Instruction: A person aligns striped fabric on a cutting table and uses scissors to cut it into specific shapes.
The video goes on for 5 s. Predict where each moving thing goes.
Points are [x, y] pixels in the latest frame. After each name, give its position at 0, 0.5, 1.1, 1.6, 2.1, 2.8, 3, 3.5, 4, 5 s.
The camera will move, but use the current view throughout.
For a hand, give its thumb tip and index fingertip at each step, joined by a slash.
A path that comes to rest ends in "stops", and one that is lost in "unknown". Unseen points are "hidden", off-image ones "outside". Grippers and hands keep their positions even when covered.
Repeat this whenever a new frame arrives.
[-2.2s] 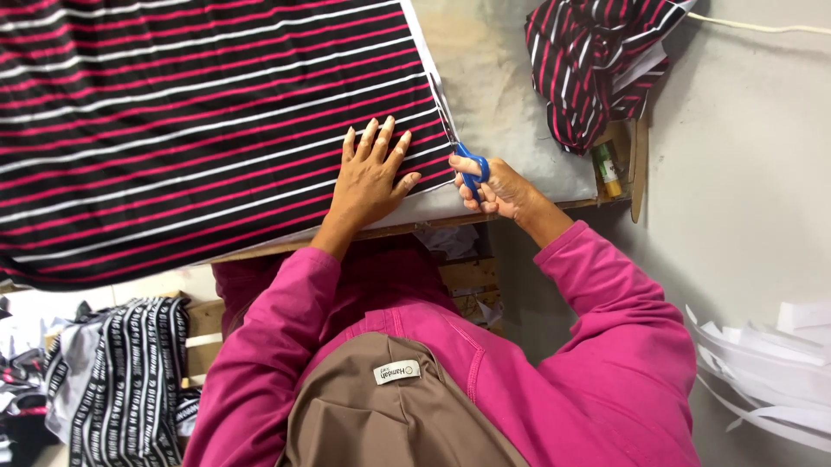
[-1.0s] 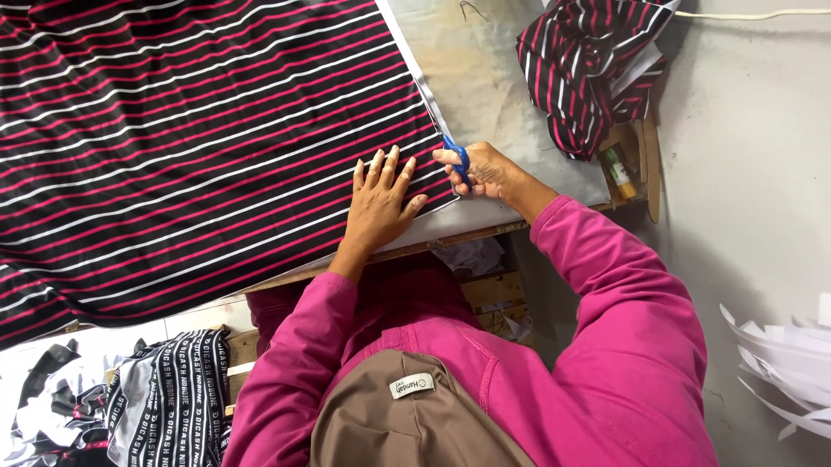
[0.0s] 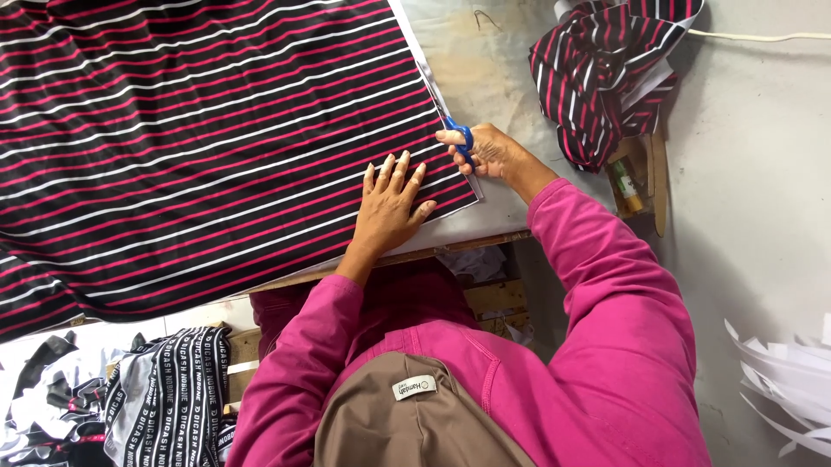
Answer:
blue-handled scissors: [447, 118] [442, 108] [437, 92] [434, 87] [467, 144] [527, 128] stops
large black, pink and white striped fabric piece: [223, 156] [223, 156] [223, 156] [223, 156] [223, 156] [214, 160] [225, 161] [254, 215] [247, 213] [272, 128]
left hand: [434, 204]/[425, 166] [435, 204]/[426, 166] [435, 203]/[426, 165] [435, 203]/[425, 165] [245, 226]/[230, 213] [153, 260]/[150, 271] [146, 291]/[140, 304] [220, 404]/[211, 415] [267, 315]/[258, 310] [310, 46]/[310, 30]
right hand: [436, 131]/[449, 149] [428, 118]/[442, 137] [425, 104]/[438, 126] [419, 97]/[435, 115] [482, 184]/[499, 161] [460, 189]/[466, 187] [474, 195]/[475, 195] [510, 286]/[490, 276] [457, 239]/[456, 240] [310, 133]/[309, 118]

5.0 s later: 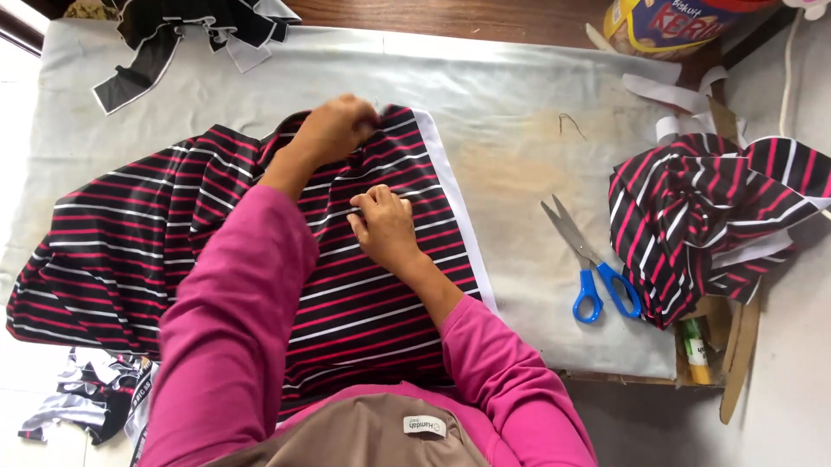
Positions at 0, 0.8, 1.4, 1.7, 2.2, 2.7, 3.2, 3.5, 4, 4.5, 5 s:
blue-handled scissors: [588, 261] [588, 261] [588, 261] [588, 261] [588, 261] [588, 261] [588, 261] [588, 261] [586, 254] [569, 318] [521, 405]
large black, pink and white striped fabric piece: [292, 259] [310, 256] [278, 254] [262, 262] [258, 265] [298, 285] stops
left hand: [371, 134]/[375, 118] [380, 79]/[382, 74] [290, 101]/[294, 103] [257, 145]/[252, 140] [232, 143]/[225, 141] [277, 118]/[297, 118] [401, 246]/[386, 210] [386, 262]/[374, 228] [355, 295]/[336, 258] [413, 306]/[403, 272] [454, 315]/[449, 276]
right hand: [351, 218]/[354, 204] [339, 225]/[342, 209] [337, 229]/[341, 194] [336, 231]/[339, 198] [335, 231]/[338, 198] [337, 227]/[343, 189] [380, 152]/[391, 121] [386, 230]/[403, 193] [591, 293]/[618, 278] [573, 373]/[570, 363] [519, 445]/[515, 451]

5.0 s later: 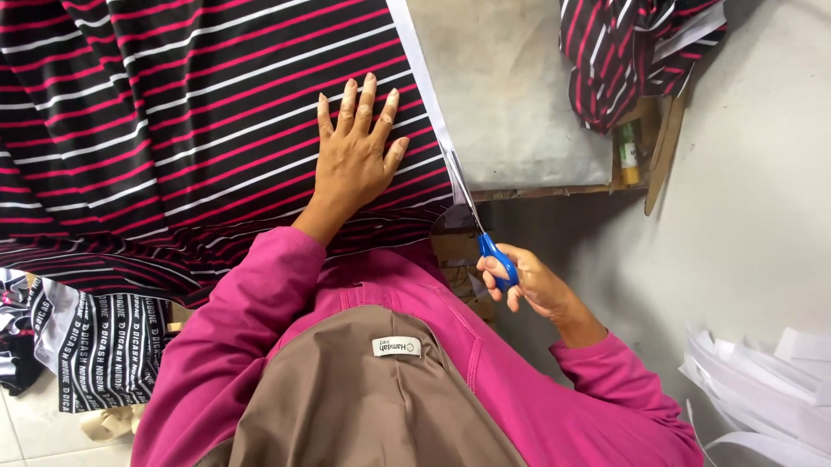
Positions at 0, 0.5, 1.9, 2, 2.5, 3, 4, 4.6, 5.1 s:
blue-handled scissors: [480, 231] [468, 209] [450, 185] [450, 184] [445, 171] [440, 154] [431, 124] [423, 109] [420, 94]
right hand: [485, 260]/[480, 269] [470, 234]/[471, 245] [447, 207]/[449, 222] [444, 208]/[448, 223] [439, 193]/[443, 209] [435, 177]/[440, 195] [422, 139]/[428, 165] [412, 125]/[422, 149] [409, 109]/[418, 135]

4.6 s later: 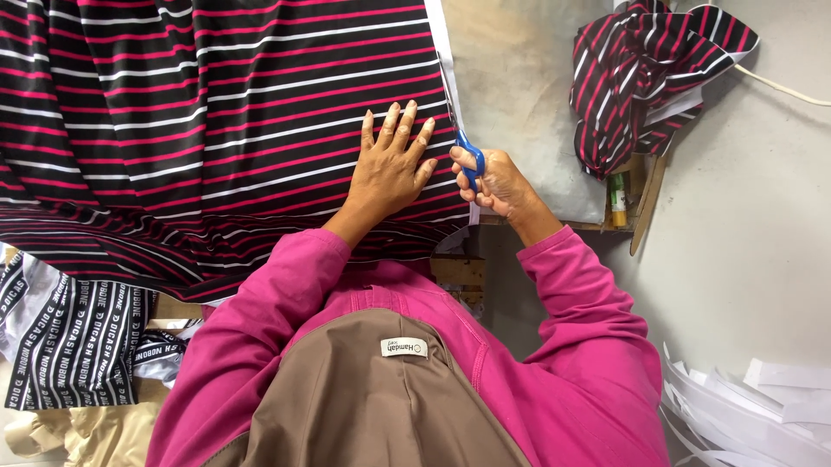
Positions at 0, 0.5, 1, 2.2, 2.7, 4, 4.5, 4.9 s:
blue-handled scissors: [460, 132] [458, 119] [456, 102] [446, 71] [444, 50] [436, 29] [430, 11] [428, 5]
right hand: [452, 144]/[454, 167] [452, 129]/[453, 154] [451, 111]/[449, 140] [435, 79]/[439, 108] [436, 60]/[440, 89] [431, 37]/[432, 69] [422, 19]/[425, 53] [419, 12]/[426, 42]

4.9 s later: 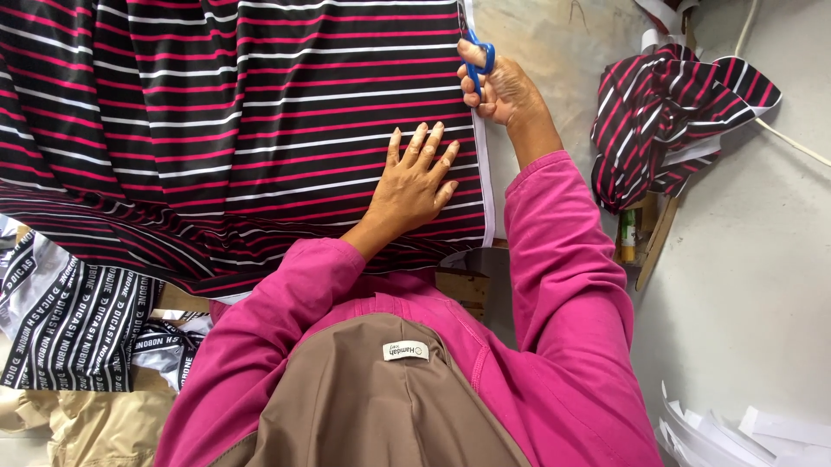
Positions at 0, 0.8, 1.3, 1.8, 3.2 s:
blue-handled scissors: [467, 35] [488, 187] [476, 206] [492, 278] [466, 175]
large black, pink and white striped fabric piece: [260, 150] [260, 150] [235, 147] [251, 160] [235, 157]
left hand: [457, 182]/[458, 143] [311, 153]/[307, 121] [258, 172]/[254, 153] [278, 282]/[280, 262] [419, 101]/[413, 63]
right hand: [458, 41]/[461, 69] [474, 218]/[493, 211] [477, 248]/[487, 229] [492, 317]/[497, 306] [472, 191]/[461, 214]

